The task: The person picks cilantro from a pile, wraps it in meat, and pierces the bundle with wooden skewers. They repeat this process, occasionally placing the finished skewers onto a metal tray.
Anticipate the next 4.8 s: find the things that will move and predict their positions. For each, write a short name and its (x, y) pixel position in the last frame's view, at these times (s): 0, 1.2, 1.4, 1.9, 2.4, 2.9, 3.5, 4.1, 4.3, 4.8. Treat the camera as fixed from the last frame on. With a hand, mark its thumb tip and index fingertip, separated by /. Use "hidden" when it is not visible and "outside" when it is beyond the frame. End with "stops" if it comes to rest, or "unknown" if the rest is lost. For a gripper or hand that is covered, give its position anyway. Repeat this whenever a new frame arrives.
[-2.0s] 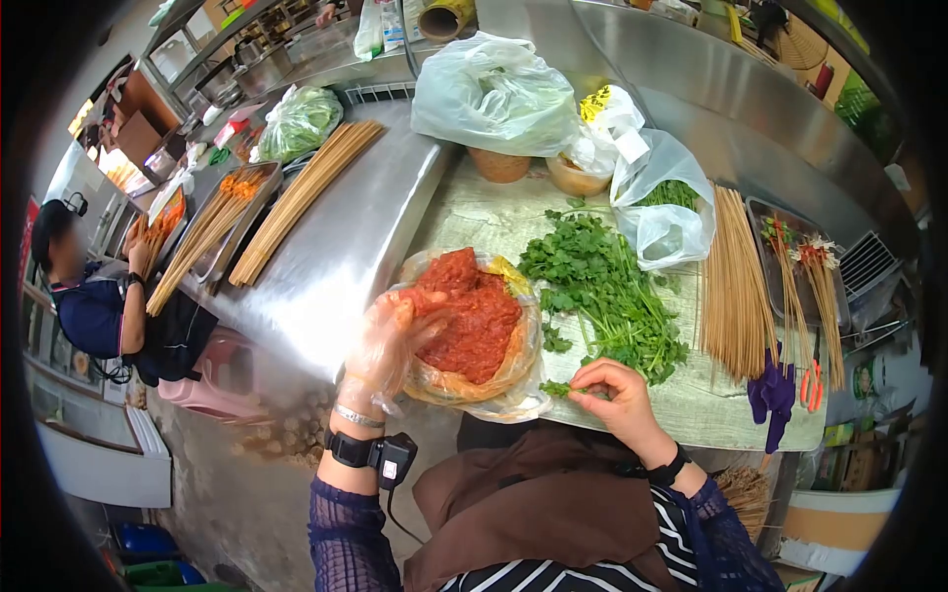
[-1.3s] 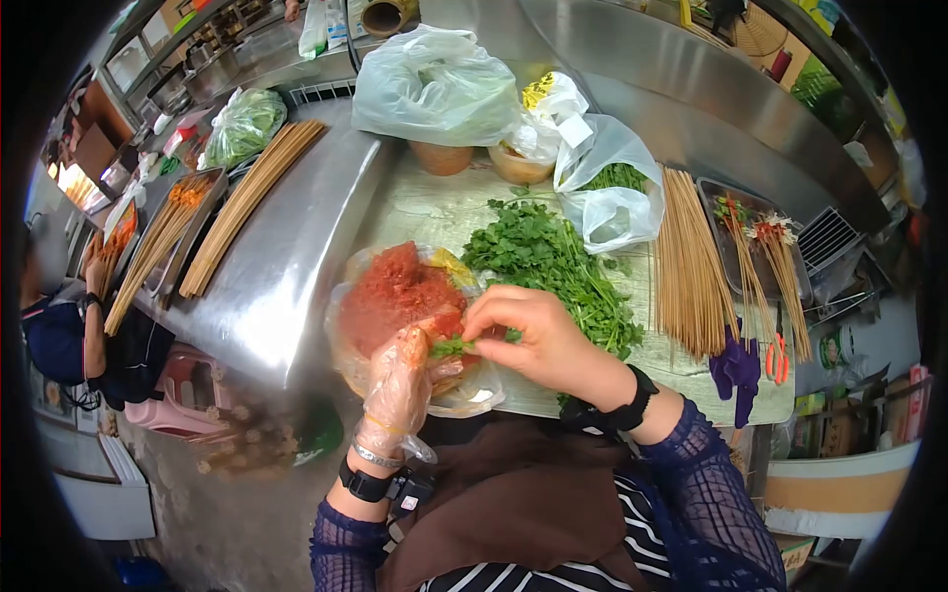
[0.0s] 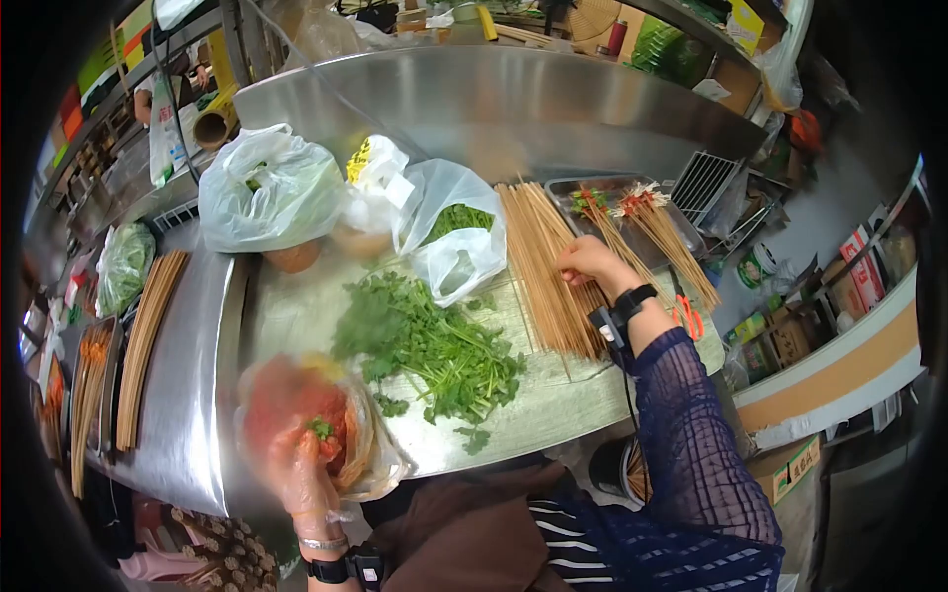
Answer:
cilantro sprig: (320, 429) (322, 439) (322, 447) (329, 443) (318, 446) (324, 427) (326, 422) (294, 411) stops
slice of red meat: (323, 443) (315, 430) (324, 435) (323, 432) (330, 441) (324, 428) (322, 435) (302, 424) stops
pair of wooden skewers: (570, 271) (445, 390) (441, 377) (431, 352) (433, 341) (439, 340) (438, 332) (430, 417) (431, 438) (434, 475)
left hand: (307, 437)/(299, 423) (327, 443)/(314, 429) (338, 444)/(325, 429) (333, 444)/(326, 434) (331, 444)/(320, 430) (323, 442)/(312, 417) (313, 446)/(309, 422) (279, 438)/(280, 413) stops
right hand: (558, 265)/(560, 269) (411, 389)/(397, 412) (402, 373)/(390, 395) (406, 338)/(395, 367) (390, 348)/(386, 378) (374, 359)/(372, 385) (354, 372)/(356, 393) (375, 408)/(365, 421) (367, 437)/(356, 442) (355, 462)/(338, 458)

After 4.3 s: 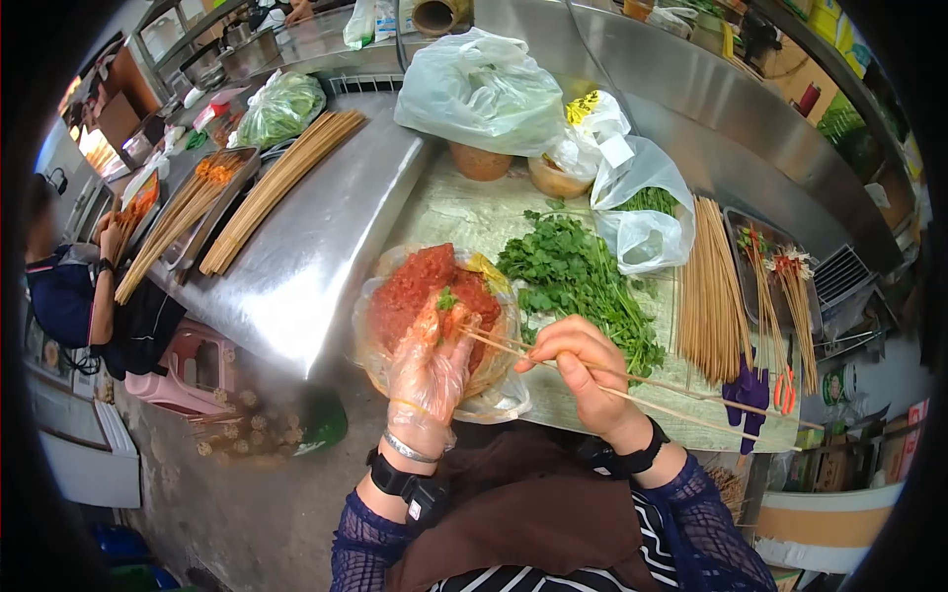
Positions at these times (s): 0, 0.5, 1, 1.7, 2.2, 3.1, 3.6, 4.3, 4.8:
cilantro sprig: (446, 300) (446, 303) (446, 306) (457, 313) (446, 310) (428, 292) (780, 211) (771, 239) hidden
slice of red meat: (452, 318) (448, 319) (448, 323) (450, 328) (439, 325) (413, 301) (785, 215) (778, 238) hidden
pair of wooden skewers: (622, 382) (605, 419) (593, 443) (582, 462) (564, 447) (602, 343) (803, 285) (779, 302) hidden
left hand: (430, 322)/(434, 298) (431, 324)/(433, 300) (431, 327)/(429, 308) (439, 329)/(438, 314) (425, 328)/(425, 313) (387, 313)/(366, 283) (426, 328)/(396, 291) (440, 322)/(411, 289) (435, 324)/(408, 292)
right hand: (561, 358)/(540, 359) (529, 378)/(513, 368) (508, 384)/(499, 371) (476, 377)/(474, 326) (505, 396)/(490, 377) (687, 353)/(664, 350) (822, 352)/(813, 336) (800, 312)/(800, 312) (789, 349)/(795, 322)

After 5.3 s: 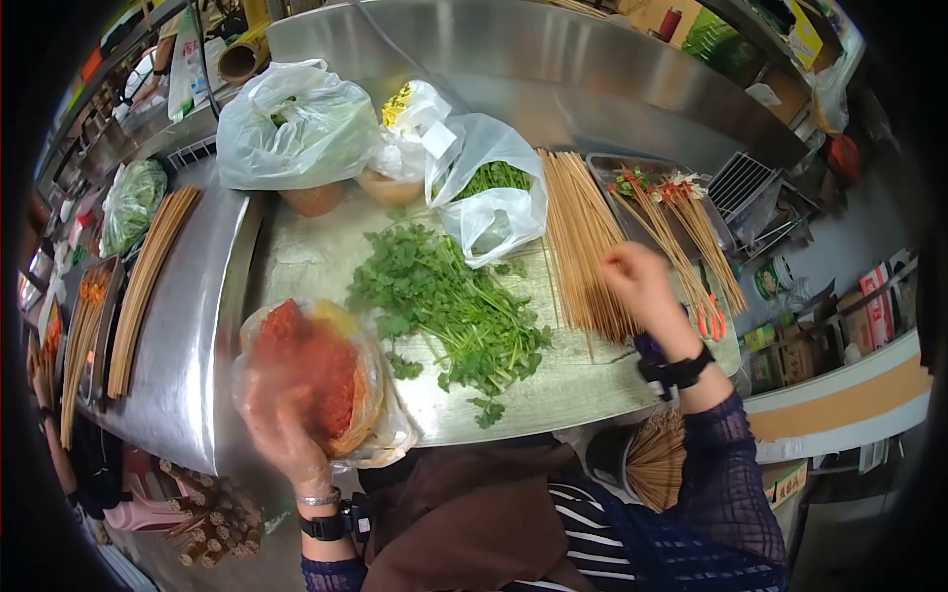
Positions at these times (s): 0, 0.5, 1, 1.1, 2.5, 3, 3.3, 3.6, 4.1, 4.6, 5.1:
cilantro sprig: hidden hidden hidden hidden hidden hidden hidden hidden (505, 249) (474, 282) (423, 335)
left hand: (280, 399)/(259, 373) (280, 399)/(257, 374) (278, 400)/(254, 378) (279, 400)/(256, 376) (281, 399)/(257, 376) (281, 402)/(259, 378) (282, 401)/(263, 377) (283, 398)/(263, 375) (284, 400)/(265, 376) (297, 415)/(272, 385) (404, 365)/(400, 329)
right hand: (605, 268)/(609, 262) (505, 259)/(502, 255) (506, 258)/(502, 245) (513, 234)/(505, 228) (476, 307)/(487, 300) (525, 254)/(517, 243) (528, 272)/(522, 270) (529, 303)/(536, 294) (540, 257)/(541, 259) (512, 273)/(516, 270) (456, 334)/(458, 322)

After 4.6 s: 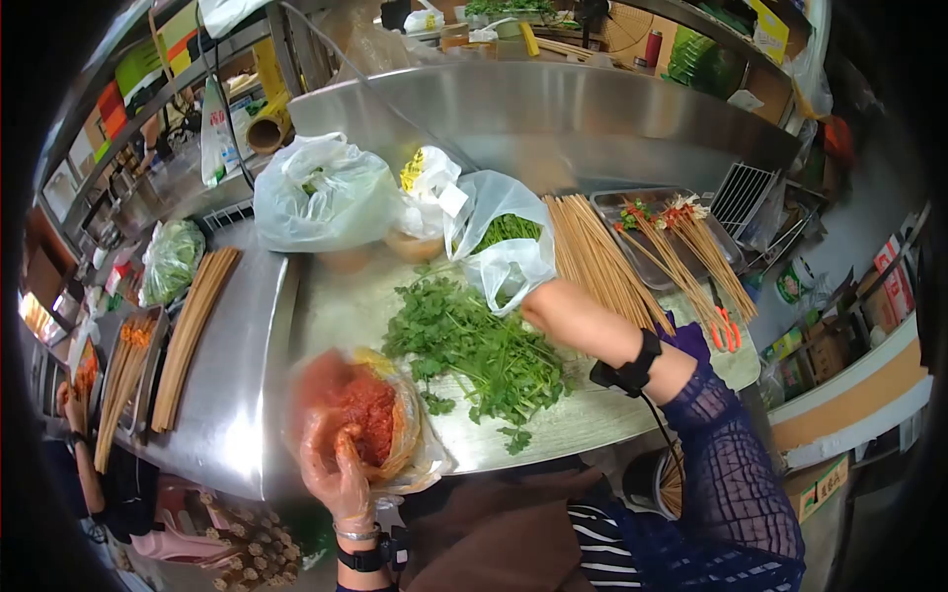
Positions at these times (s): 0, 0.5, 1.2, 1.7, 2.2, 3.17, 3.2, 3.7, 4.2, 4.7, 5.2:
cilantro sprig: (490, 321) (449, 364) (436, 388) (435, 388) (429, 394) (431, 423) (433, 424) (470, 420) (471, 421) (466, 423) (372, 439)
slice of red meat: hidden hidden hidden hidden hidden hidden hidden hidden (311, 430) (305, 417) (362, 423)
left hand: (343, 440)/(321, 415) (434, 390)/(430, 359) (432, 388)/(429, 375) (415, 391)/(408, 386) (416, 406)/(407, 401) (429, 435)/(424, 423) (430, 435)/(426, 423) (309, 453)/(302, 436) (325, 439)/(318, 434) (300, 420)/(304, 411) (351, 427)/(369, 417)
right hand: (525, 311)/(528, 309) (475, 361)/(476, 352) (455, 390)/(456, 379) (448, 391)/(438, 373) (438, 391)/(427, 377) (439, 426)/(429, 413) (441, 429)/(431, 417) (483, 419)/(482, 412) (485, 418)/(485, 413) (481, 421)/(481, 412) (388, 438)/(388, 429)

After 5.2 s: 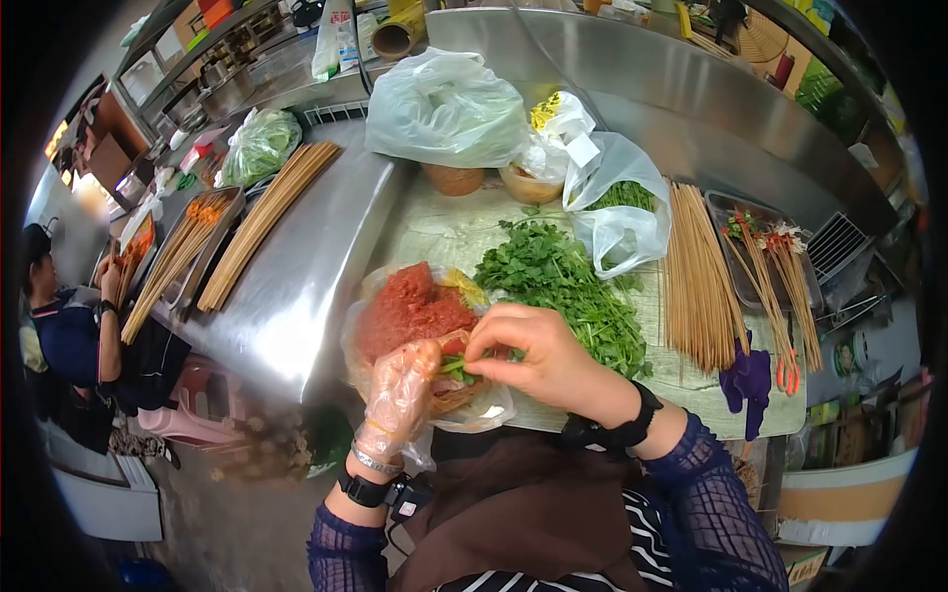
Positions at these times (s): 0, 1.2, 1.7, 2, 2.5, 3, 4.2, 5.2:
cilantro sprig: (458, 367) (451, 337) (455, 336) (458, 335) (422, 324) (450, 340) (426, 326) (419, 319)
slice of red meat: (449, 348) (444, 349) (445, 347) (445, 347) (415, 341) (437, 355) (423, 344) (418, 340)
pair of wooden skewers: hidden (714, 279) (693, 265) (685, 229) (596, 322) (603, 321) (590, 334) (552, 361)
left hand: (436, 348)/(457, 343) (434, 353)/(429, 337) (440, 353)/(436, 340) (441, 352)/(437, 340) (410, 344)/(407, 324) (434, 365)/(428, 345) (414, 355)/(408, 334) (408, 351)/(404, 329)
right hand: (479, 371)/(482, 360) (707, 281)/(712, 288) (691, 225)/(695, 233) (697, 215)/(693, 219) (534, 351)/(524, 348) (570, 308)/(537, 320) (550, 316)/(522, 323) (528, 351)/(501, 345)

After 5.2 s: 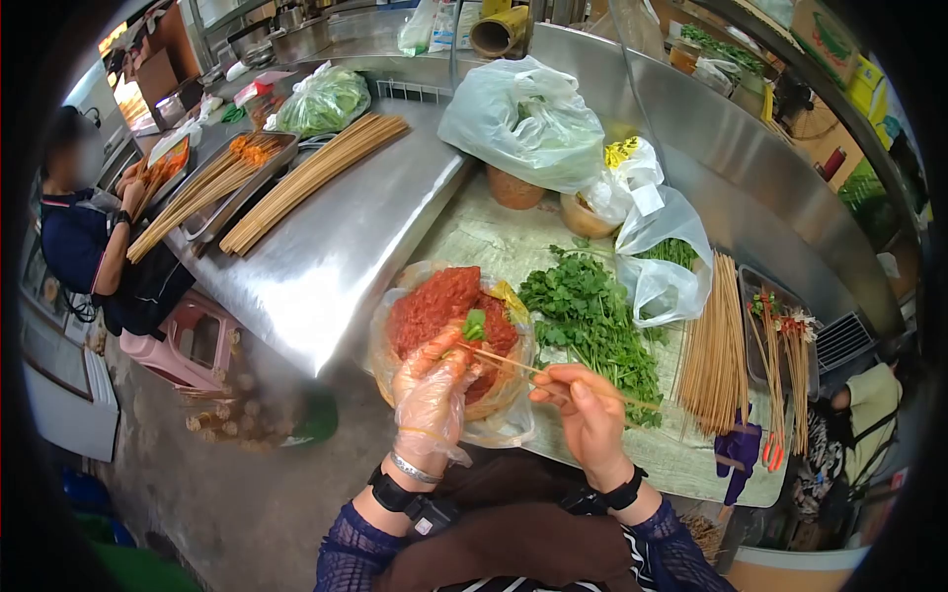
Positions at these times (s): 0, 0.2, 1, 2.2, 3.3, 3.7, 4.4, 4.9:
cilantro sprig: (474, 326) (468, 321) (474, 333) (440, 318) (467, 335) (469, 335) (466, 330) (457, 330)
slice of red meat: (468, 346) (461, 342) (471, 354) (434, 340) (459, 353) (466, 360) (459, 351) (454, 350)
pair of wooden skewers: (600, 397) (597, 424) (624, 411) (604, 410) (634, 400) (629, 397) (606, 432) (600, 461)
left hand: (457, 355)/(455, 331) (454, 353)/(446, 327) (455, 364)/(457, 338) (422, 350)/(419, 328) (446, 358)/(445, 341) stops
right hand: (580, 383)/(554, 371) (567, 408)/(546, 397) (596, 391)/(569, 382) (562, 380)/(537, 376) (598, 377)/(570, 372) (603, 382)/(576, 375) (559, 408)/(545, 396) (521, 410)/(510, 398)

